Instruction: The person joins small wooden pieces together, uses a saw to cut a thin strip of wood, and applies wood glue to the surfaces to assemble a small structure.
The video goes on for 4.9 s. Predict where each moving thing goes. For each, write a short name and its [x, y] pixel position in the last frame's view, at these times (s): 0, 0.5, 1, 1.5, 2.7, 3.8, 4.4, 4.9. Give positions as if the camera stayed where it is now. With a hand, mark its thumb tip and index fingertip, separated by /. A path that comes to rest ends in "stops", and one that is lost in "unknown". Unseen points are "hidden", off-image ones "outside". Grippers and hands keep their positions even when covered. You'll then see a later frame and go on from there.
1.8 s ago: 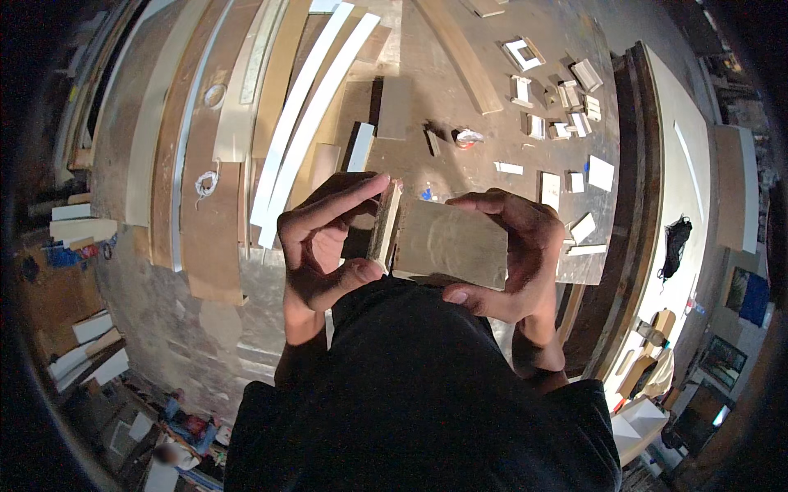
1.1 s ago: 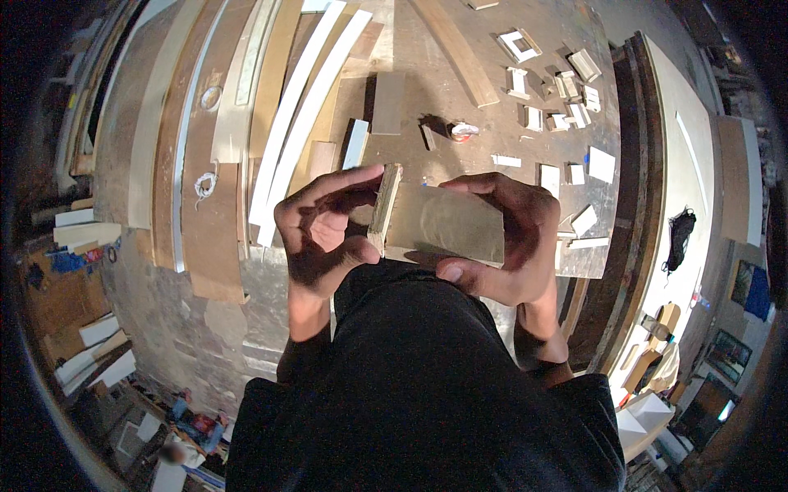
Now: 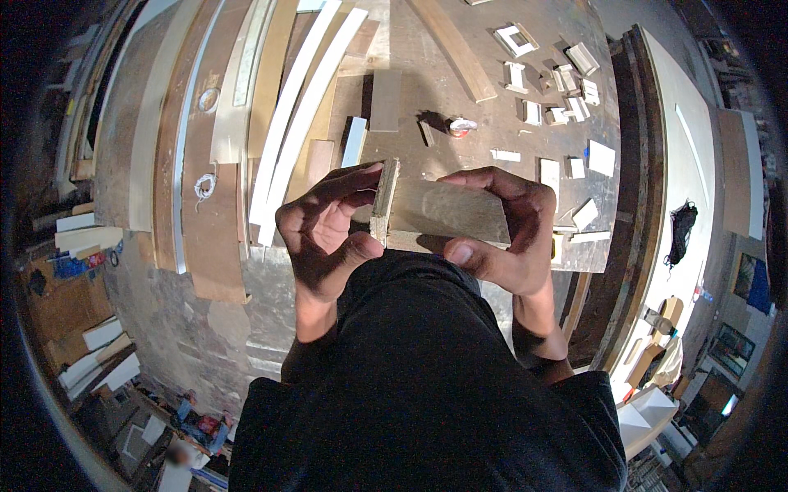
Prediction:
small white-faced plywood piece: [384, 202] [387, 204] [392, 204] [388, 204] [378, 173] [394, 169] [393, 175] [388, 188]
left hand: [379, 271]/[349, 175] [383, 270]/[358, 174] [389, 270]/[365, 170] [384, 263]/[365, 170] [375, 251]/[354, 174] [382, 217]/[384, 163] [390, 216]/[389, 165] [382, 232]/[383, 190]
right hand: [438, 252]/[454, 183] [441, 256]/[476, 179] [447, 258]/[450, 186] [452, 264]/[483, 183] [422, 263]/[459, 176] [438, 252]/[464, 166] [439, 257]/[468, 172] [433, 272]/[476, 179]

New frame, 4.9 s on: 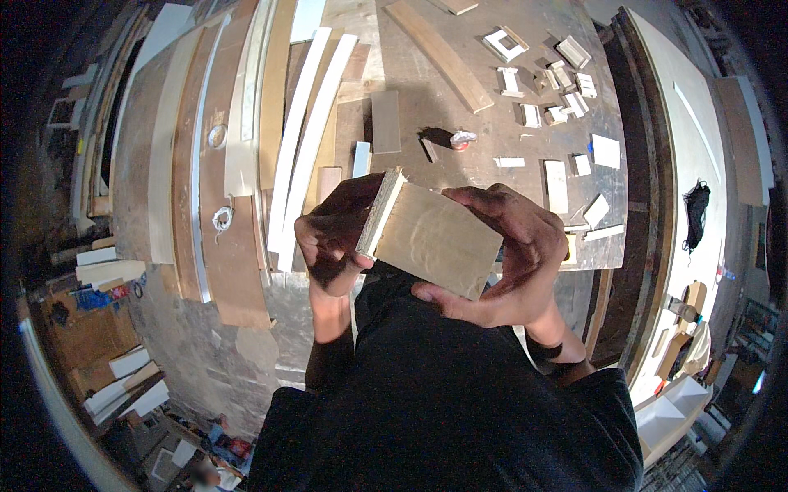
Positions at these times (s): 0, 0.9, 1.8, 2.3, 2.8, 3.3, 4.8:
wide rectangular wooden block: [437, 240] [435, 228] [431, 239] [489, 228] [505, 243] [489, 205] [329, 259]
small white-faced plywood piece: [380, 214] [382, 211] [392, 232] [453, 226] [475, 251] [458, 205] [293, 286]
left hand: [377, 256]/[378, 215] [334, 207]/[379, 173] [379, 227]/[437, 211] [440, 218]/[497, 205] [461, 248]/[506, 214] [445, 203]/[496, 181] [296, 286]/[325, 226]
right hand: [425, 289]/[459, 198] [432, 285]/[445, 192] [434, 283]/[437, 217] [550, 186]/[550, 186] [525, 144]/[522, 138] [573, 185]/[578, 181] [470, 245]/[468, 229]

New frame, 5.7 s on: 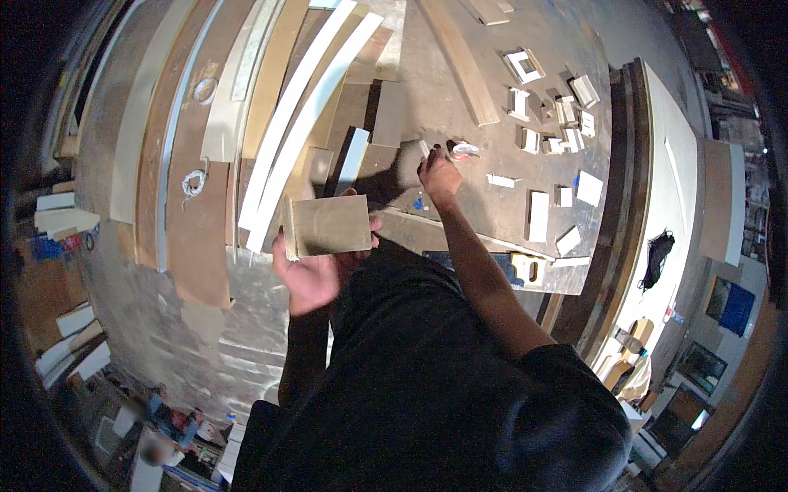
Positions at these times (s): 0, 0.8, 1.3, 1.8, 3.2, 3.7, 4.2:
wide rectangular wooden block: [332, 225] [415, 234] [435, 245] [459, 259] [500, 308] [539, 313] [559, 307]
small white-faced plywood piece: [291, 229] [370, 246] [383, 272] [400, 295] [451, 359] [515, 364] [562, 354]
short plywood stick: [425, 150] [481, 257] [490, 337] [519, 336] [570, 379] [599, 345] [596, 340]
left hand: [274, 222]/[339, 190] [340, 240]/[413, 176] [356, 264]/[442, 187] [374, 241]/[479, 176] [473, 319]/[509, 191] [508, 365]/[510, 201] [540, 366]/[515, 207]
right hand: [421, 159]/[436, 155] [498, 276]/[496, 257] [492, 348]/[494, 321] [499, 357]/[509, 328] [538, 395]/[558, 357] [582, 362]/[591, 334] [596, 340]/[603, 323]

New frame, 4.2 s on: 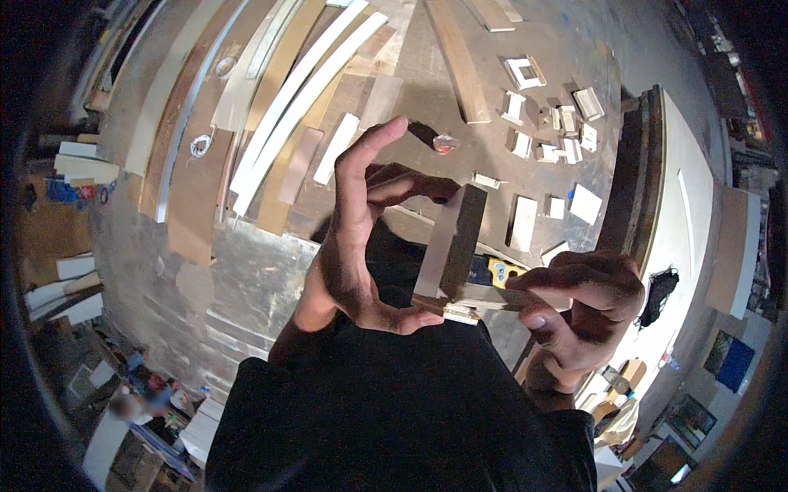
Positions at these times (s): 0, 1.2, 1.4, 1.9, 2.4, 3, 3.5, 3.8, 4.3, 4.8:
wide rectangular wooden block: [451, 246] [462, 211] [463, 215] [468, 224] [467, 225] [468, 222] [470, 223] [469, 220] [471, 230] [441, 222]
small white-faced plywood piece: [453, 312] [484, 228] [486, 233] [494, 236] [490, 241] [493, 242] [496, 242] [495, 240] [451, 206] [387, 189]
short plywood stick: [499, 298] [583, 232] [590, 234] [598, 233] [592, 233] [590, 250] [588, 250] [579, 248] [579, 204] [523, 193]
left hand: [434, 331]/[389, 121] [475, 233]/[429, 169] [478, 241]/[459, 188] [459, 226]/[460, 193] [467, 231]/[465, 199] [471, 231]/[461, 194] [474, 232]/[465, 196] [474, 230]/[465, 193] [434, 185]/[485, 202] [377, 173]/[471, 170]
right hand: [513, 311]/[521, 285] [473, 314]/[530, 182] [472, 299]/[533, 181] [482, 310]/[546, 185] [477, 299]/[539, 181] [477, 284]/[545, 224] [482, 283]/[539, 195] [486, 282]/[548, 179] [471, 275]/[531, 188] [447, 308]/[518, 142]

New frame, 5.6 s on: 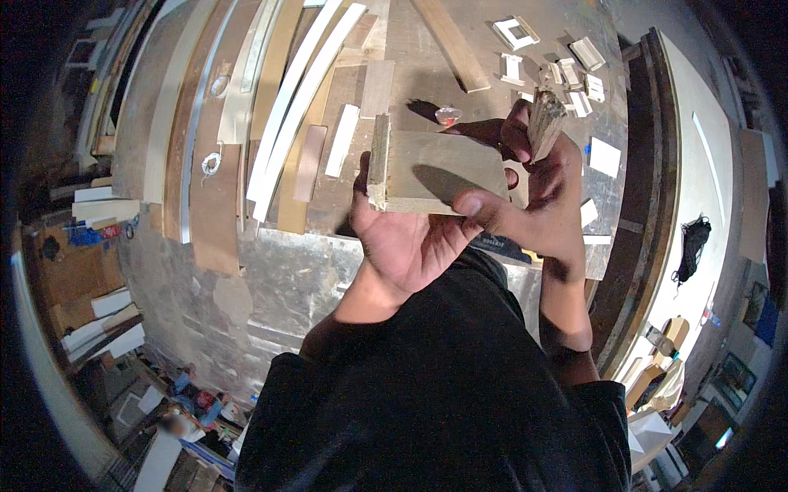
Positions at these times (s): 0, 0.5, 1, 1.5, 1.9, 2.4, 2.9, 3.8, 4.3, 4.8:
wide rectangular wooden block: [443, 172] [451, 184] [448, 207] [458, 228] [437, 246] [380, 200] [466, 241] [471, 312] [502, 254] [498, 171]
small white-faced plywood piece: [378, 161] [388, 178] [384, 220] [452, 336] [411, 354] [370, 254] [397, 311] [444, 422] [476, 267] [473, 164]
short plywood stick: [544, 123] [544, 120] [560, 153] [514, 280] [558, 254] [562, 234] [489, 261] [490, 330] [533, 171] [509, 190]
left hand: [356, 148]/[460, 133] [349, 159]/[461, 126] [339, 180]/[449, 144] [454, 314]/[407, 106] [483, 296]/[382, 106] [488, 235]/[421, 29] [494, 265]/[504, 93] [483, 330]/[521, 183] [452, 215]/[520, 183] [425, 144]/[507, 153]
right hand: [456, 206]/[489, 138] [465, 202]/[476, 124] [560, 174]/[543, 142] [510, 287]/[523, 254] [564, 272]/[574, 214] [585, 258]/[602, 202] [525, 267]/[517, 237] [514, 301]/[510, 291] [539, 173]/[539, 170] [501, 190]/[510, 182]

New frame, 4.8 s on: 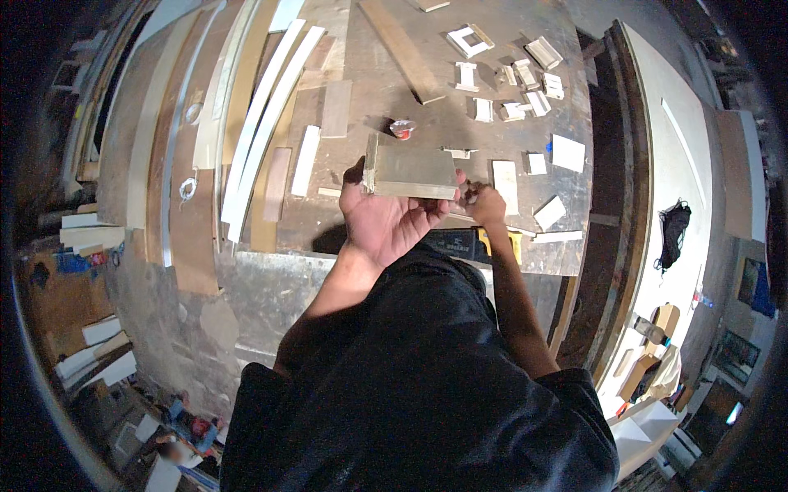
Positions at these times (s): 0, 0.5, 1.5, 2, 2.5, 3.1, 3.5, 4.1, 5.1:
wide rectangular wooden block: [415, 170] [431, 167] [419, 156] [426, 155] [411, 172] stops
small white-faced plywood piece: [371, 164] [397, 153] [387, 139] [413, 148] [397, 168] stops
long thin wood strip: [456, 215] [456, 215] [456, 215] [456, 215] [456, 215] [456, 215] [438, 220] [437, 213] [446, 241]
left hand: [361, 155]/[441, 155] [371, 146]/[437, 139] [383, 179]/[373, 131] [308, 169]/[315, 147] [276, 185]/[284, 171] [296, 181]/[298, 166] [355, 184]/[355, 172] [381, 217]/[375, 208] [388, 199]/[378, 173]
right hand: [462, 195]/[470, 187] [439, 214]/[433, 138] [418, 191]/[436, 141] [426, 178]/[441, 153] [413, 189]/[421, 163] [455, 203]/[466, 192] [475, 226]/[479, 222] [477, 221]/[474, 213] [432, 319]/[430, 317]

